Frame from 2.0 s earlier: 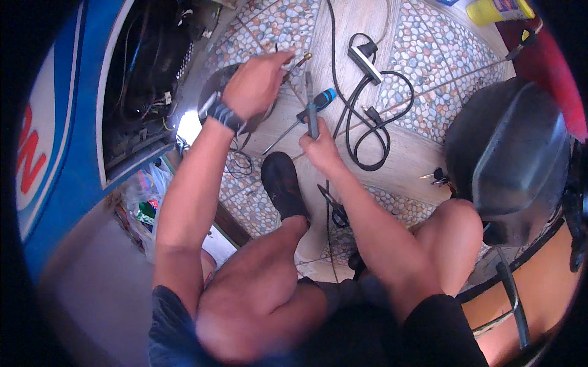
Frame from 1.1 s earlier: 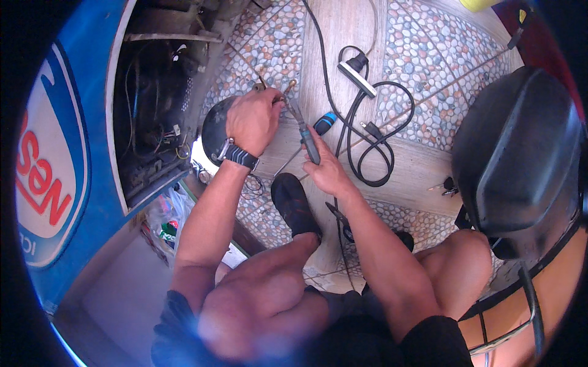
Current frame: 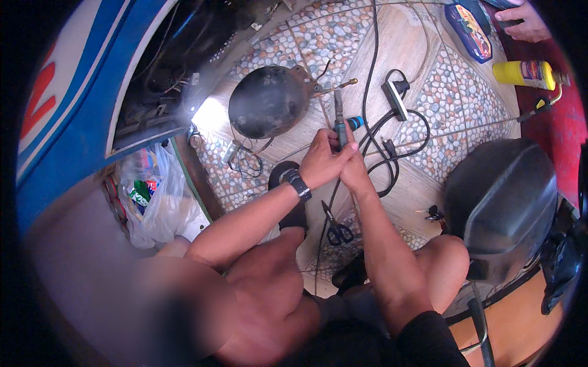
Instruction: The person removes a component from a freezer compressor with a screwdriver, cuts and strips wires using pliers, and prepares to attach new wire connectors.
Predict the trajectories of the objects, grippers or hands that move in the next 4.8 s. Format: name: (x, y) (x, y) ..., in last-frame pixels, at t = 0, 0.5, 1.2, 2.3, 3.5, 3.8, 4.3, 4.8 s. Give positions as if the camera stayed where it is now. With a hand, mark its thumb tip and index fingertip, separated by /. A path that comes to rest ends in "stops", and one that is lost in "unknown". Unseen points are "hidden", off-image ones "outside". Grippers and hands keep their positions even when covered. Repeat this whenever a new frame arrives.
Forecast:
pliers with grey-teal handles: (340, 124) (342, 122) (336, 158) (338, 186) stops
small metal tube cutter: hidden hidden hidden hidden (362, 125) (365, 50) (333, 77) (327, 78)
left hand: (355, 145)/(331, 135) (355, 132)/(338, 127) (322, 143)/(315, 140) (418, 144)/(416, 130) (370, 106)/(364, 116) (328, 40)/(322, 40) (337, 67)/(329, 70) (334, 67)/(326, 69)
right hand: (333, 148)/(343, 120) (335, 150)/(346, 120) (347, 189)/(351, 155) (463, 274)/(465, 263) (365, 127)/(369, 113) (369, 51)/(369, 50) (340, 69)/(339, 68) (339, 70)/(337, 66)

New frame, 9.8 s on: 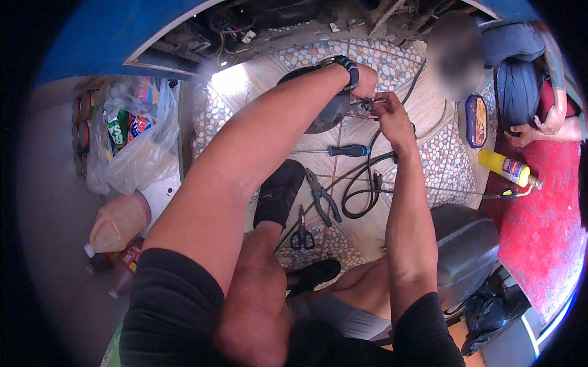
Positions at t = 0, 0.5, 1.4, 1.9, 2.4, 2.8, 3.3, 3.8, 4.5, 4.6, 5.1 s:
left hand: (372, 96)/(362, 92) (373, 98)/(361, 93) (372, 97)/(361, 94) (373, 97)/(362, 94) (371, 97)/(362, 94) (372, 95)/(360, 92) (354, 105)/(357, 97) (362, 108)/(361, 96) (358, 110)/(358, 92) (357, 110)/(360, 89) (361, 105)/(364, 90)
right hand: (374, 107)/(375, 97) (374, 109)/(373, 99) (371, 111)/(371, 98) (372, 111)/(373, 100) (370, 111)/(376, 97) (372, 111)/(376, 98) (364, 115)/(378, 102) (368, 115)/(373, 107) (368, 114)/(373, 100) (369, 112)/(370, 99) (378, 103)/(371, 93)

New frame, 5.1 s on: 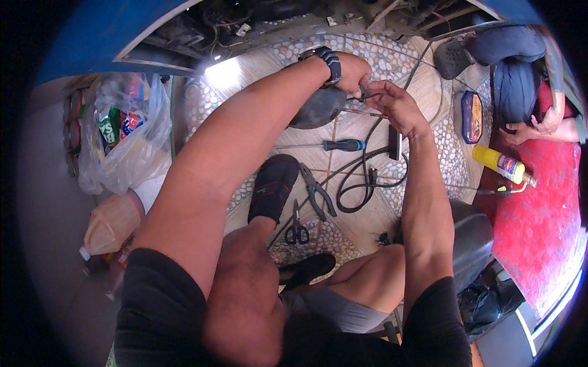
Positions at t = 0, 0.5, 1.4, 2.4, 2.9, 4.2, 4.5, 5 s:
left hand: (357, 100)/(360, 85) (360, 78)/(355, 77) (358, 61)/(356, 59) (352, 94)/(360, 86) (355, 107)/(359, 95) (359, 89)/(358, 83) (355, 96)/(356, 82) (356, 88)/(353, 79)
right hand: (374, 98)/(367, 87) (360, 105)/(354, 85) (353, 101)/(353, 97) (368, 103)/(365, 102) (362, 113)/(369, 108) (368, 99)/(364, 93) (369, 94)/(363, 93) (359, 83)/(356, 88)

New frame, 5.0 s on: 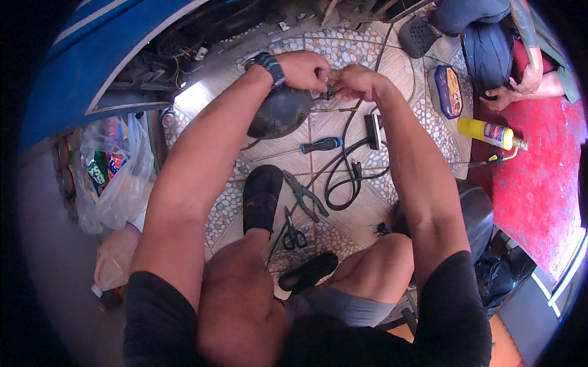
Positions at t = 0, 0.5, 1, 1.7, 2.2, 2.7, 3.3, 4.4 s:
small metal tube cutter: (330, 91) (330, 91) (331, 90) (329, 92) (333, 103) (325, 99) (333, 101) (329, 94)
left hand: (322, 86)/(319, 78) (305, 48)/(304, 47) (324, 75)/(323, 70) (322, 86)/(325, 81) (324, 99)/(335, 97) (328, 91)/(327, 86) (331, 98)/(325, 86) (325, 92)/(318, 74)
right hand: (327, 80)/(325, 86) (323, 105)/(321, 96) (334, 87)/(330, 90) (334, 96)/(330, 101) (335, 108)/(340, 99) (327, 108)/(339, 103) (325, 111)/(338, 104) (338, 93)/(331, 86)

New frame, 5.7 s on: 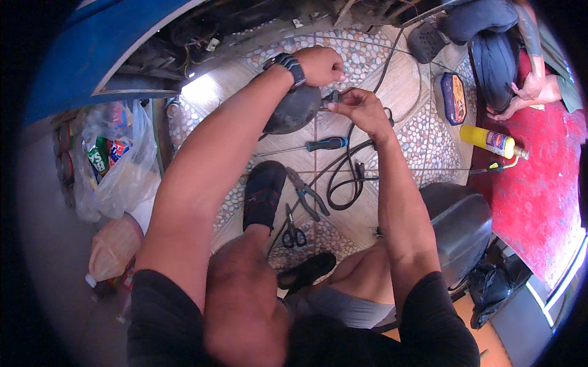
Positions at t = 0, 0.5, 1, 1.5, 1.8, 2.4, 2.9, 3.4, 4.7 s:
left hand: (342, 79)/(337, 73) (330, 108)/(328, 83) (336, 96)/(336, 80) (328, 97)/(332, 73) (332, 86)/(332, 78) (335, 97)/(343, 87) (333, 62)/(343, 49) (329, 96)/(336, 71) (332, 77)/(334, 58)
right hand: (330, 109)/(342, 101) (331, 104)/(340, 91) (329, 90)/(347, 83) (354, 89)/(342, 83) (345, 95)/(340, 99) (345, 97)/(339, 97) (343, 107)/(336, 78) (340, 107)/(340, 93) (333, 86)/(331, 87)

